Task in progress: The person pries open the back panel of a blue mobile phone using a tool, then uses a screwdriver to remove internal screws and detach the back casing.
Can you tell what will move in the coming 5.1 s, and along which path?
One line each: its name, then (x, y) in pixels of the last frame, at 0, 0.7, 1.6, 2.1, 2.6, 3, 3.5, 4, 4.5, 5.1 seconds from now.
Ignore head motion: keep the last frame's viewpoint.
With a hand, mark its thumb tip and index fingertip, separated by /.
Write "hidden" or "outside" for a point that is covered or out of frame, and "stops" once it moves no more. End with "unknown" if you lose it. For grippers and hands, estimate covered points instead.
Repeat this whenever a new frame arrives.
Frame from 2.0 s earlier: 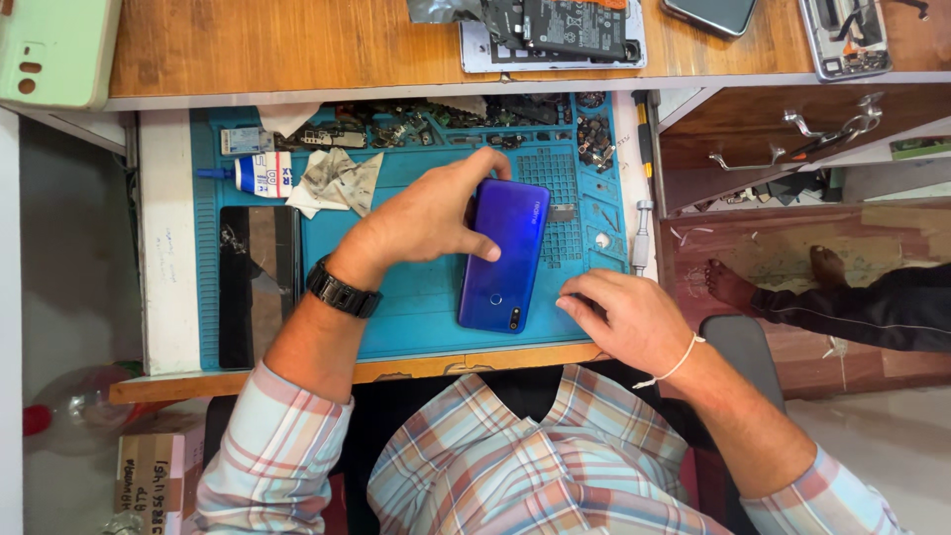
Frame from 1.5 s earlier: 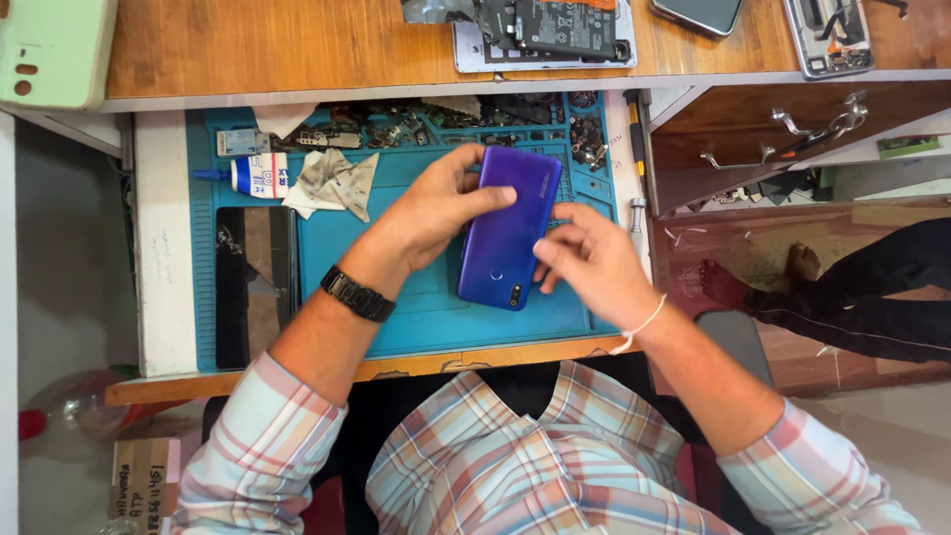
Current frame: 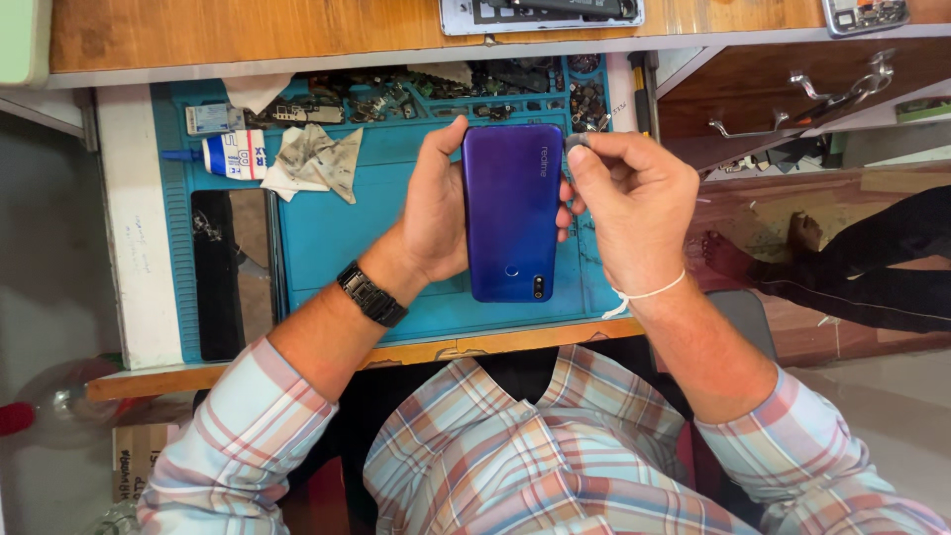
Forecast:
blue phone body: (513, 213) (511, 214) (511, 214) (511, 215) (514, 214) (518, 213) (522, 209) (526, 205) (528, 203) (536, 203)
thin metal pry tool: (575, 143) (568, 145) (568, 156) hidden hidden hidden (596, 199) (601, 202) (603, 203) hidden
left hand: (459, 113)/(560, 154) (456, 115)/(560, 157) (476, 127)/(561, 172) (480, 134)/(561, 179) (482, 137)/(561, 185) (490, 140)/(560, 194) (489, 140)/(558, 193) (497, 140)/(556, 199) (498, 138)/(559, 181) (507, 144)/(559, 199)
right hand: (574, 155)/(571, 150) (572, 158)/(563, 162) (553, 171)/(561, 161) (549, 177)/(558, 170) (546, 181)/(559, 174) (554, 186)/(569, 179) (555, 192)/(577, 186) (559, 196)/(578, 188) (563, 198)/(574, 188) (552, 213)/(563, 206)

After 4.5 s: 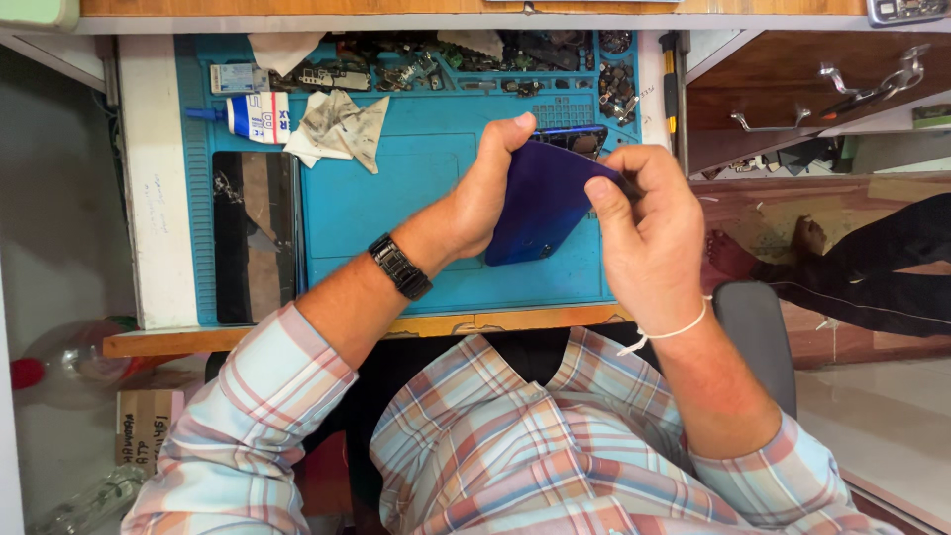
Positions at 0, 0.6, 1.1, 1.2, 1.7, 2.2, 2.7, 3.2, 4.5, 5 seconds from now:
blue phone body: (550, 186) (558, 186) (559, 186) (559, 183) (561, 185) (561, 195) (564, 207) (575, 217) (557, 205) (540, 183)
blue phone back cover: (547, 201) (547, 208) (546, 216) (544, 220) (543, 233) (540, 251) (559, 277) (566, 297) (557, 328) (548, 326)
left hand: (524, 116)/(583, 165) (533, 122)/(580, 184) (538, 127)/(601, 166) (540, 124)/(606, 161) (547, 125)/(608, 167) (551, 129)/(605, 168) (561, 141)/(612, 181) (574, 157)/(623, 202) (551, 129)/(607, 175) (515, 96)/(591, 150)
right hand: (589, 181)/(601, 171) (576, 195)/(587, 189) (577, 212)/(591, 205) (577, 214)/(584, 207) (583, 232)/(590, 223) (586, 254)/(587, 249) (603, 292)/(593, 288) (595, 321)/(593, 312) (618, 358)/(584, 358) (607, 353)/(574, 363)

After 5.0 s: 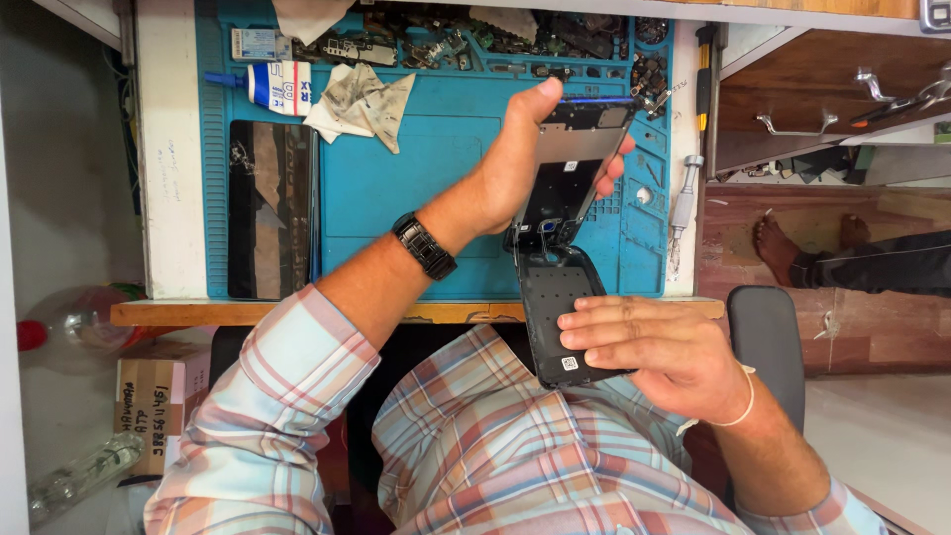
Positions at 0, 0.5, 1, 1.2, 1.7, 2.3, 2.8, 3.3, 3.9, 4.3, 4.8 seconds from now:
blue phone body: (569, 171) (561, 159) (555, 156) (561, 167) (523, 133) (515, 114) (527, 119) (524, 115) (505, 91) (454, 98) (422, 138)
blue phone back cover: (568, 317) (562, 306) (564, 299) (569, 261) (526, 136) (543, 159) (549, 162) (548, 158) (549, 160) (573, 272) (529, 153)
left hand: (552, 78)/(625, 141) (533, 65)/(611, 128) (520, 65)/(603, 121) (540, 79)/(610, 127) (448, 23)/(562, 85) (453, 31)/(560, 83) (486, 51)/(559, 78) (474, 44)/(571, 87) (450, 5)/(541, 52) outside/(468, 23) (299, 101)/(413, 60)
right hand: (626, 348)/(593, 355) (625, 352)/(589, 347) (613, 332)/(594, 336) (632, 279)/(620, 273) (595, 202)/(592, 170) (551, 215)/(553, 206) (560, 211)/(568, 226) (551, 212)/(542, 206) (534, 213)/(527, 207) (583, 266)/(579, 233) (561, 220)/(566, 163)

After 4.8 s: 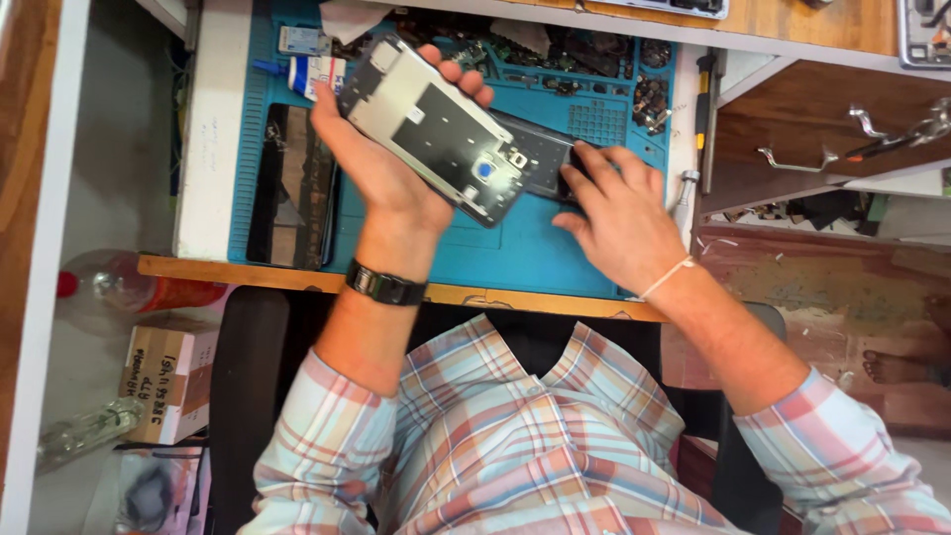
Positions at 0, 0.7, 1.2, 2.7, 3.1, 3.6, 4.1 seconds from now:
blue phone body: (432, 131) (554, 215) (557, 220) (468, 195) (499, 202) (516, 217) (520, 224)
blue phone back cover: (535, 155) (518, 146) (518, 146) (557, 163) (568, 170) stops
silver precision screwdriver: (685, 201) (685, 201) (685, 201) (685, 201) (685, 201) (712, 166) (647, 174)
left hand: (321, 87)/(429, 56) (475, 170)/(553, 185) (505, 177)/(587, 189) (422, 189)/(482, 146) (460, 184)/(534, 160) (461, 171)/(557, 187) (471, 176)/(561, 177)
right hand: (562, 224)/(570, 168) (632, 155)/(613, 143) (641, 147)/(615, 145) (572, 216)/(574, 126) (677, 159)/(695, 135) (731, 164)/(730, 107) (638, 184)/(674, 119)

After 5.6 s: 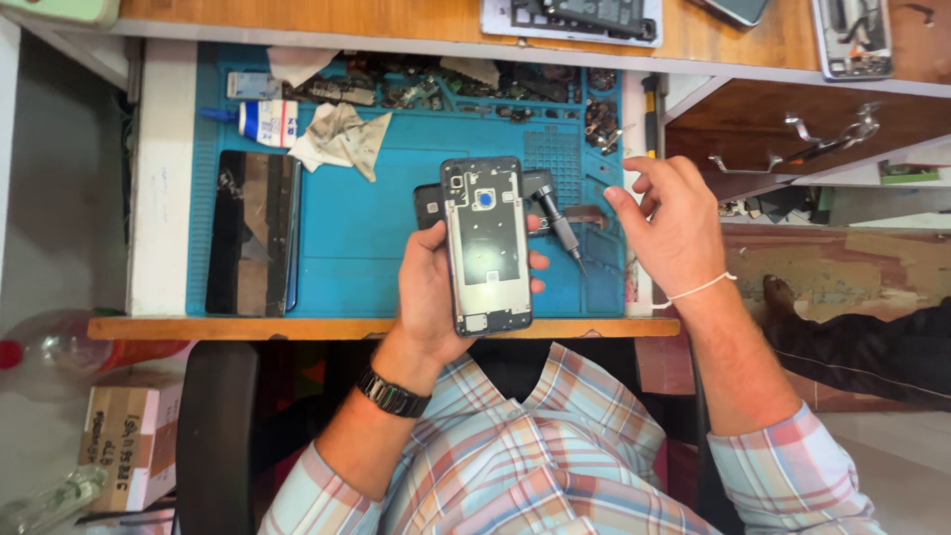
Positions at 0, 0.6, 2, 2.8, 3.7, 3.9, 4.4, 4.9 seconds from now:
blue phone body: (487, 245) (484, 242) (495, 275) (506, 287) (510, 285) (508, 283) (505, 281) (504, 265)
blue-handled screwdriver: hidden hidden (589, 287) (582, 288) (588, 295) (586, 305) (584, 314) (574, 328)
left hand: (446, 221)/(521, 208) (443, 215)/(525, 209) (458, 213)/(535, 215) (475, 218)/(544, 207) (480, 214)/(551, 210) (476, 214)/(548, 209) (475, 213)/(545, 213) (463, 203)/(508, 170)
right hand: (609, 197)/(625, 167) (795, 85)/(815, 71) (586, 318)/(567, 243) (580, 315)/(556, 241) (589, 327)/(553, 253) (586, 332)/(542, 267) (590, 346)/(544, 279) (571, 358)/(537, 276)

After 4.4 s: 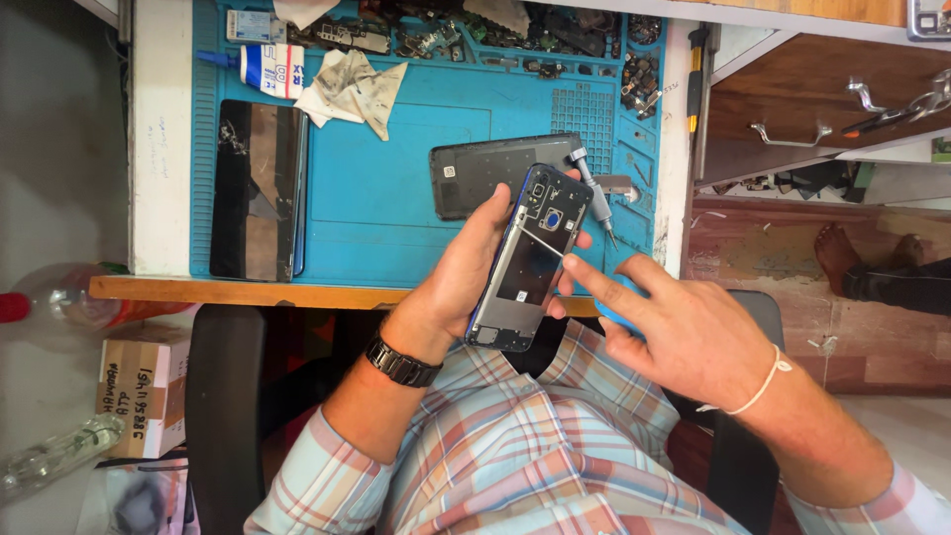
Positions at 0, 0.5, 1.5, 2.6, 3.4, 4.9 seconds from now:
blue phone body: (528, 259) (528, 241) (517, 164) (547, 113) (560, 166) (555, 172)
blue-handled screwdriver: (611, 297) (600, 312) (587, 321) (591, 294) (588, 282) (595, 294)
left hand: (499, 184)/(574, 188) (490, 174)/(537, 139) (473, 94)/(524, 68) (521, 22)/(591, 69) (573, 74)/(630, 92) (571, 82)/(619, 143)
right hand: (613, 331)/(570, 258) (594, 342)/(565, 255) (583, 347)/(553, 256) (585, 322)/(548, 242) (582, 307)/(536, 247) (593, 317)/(541, 269)

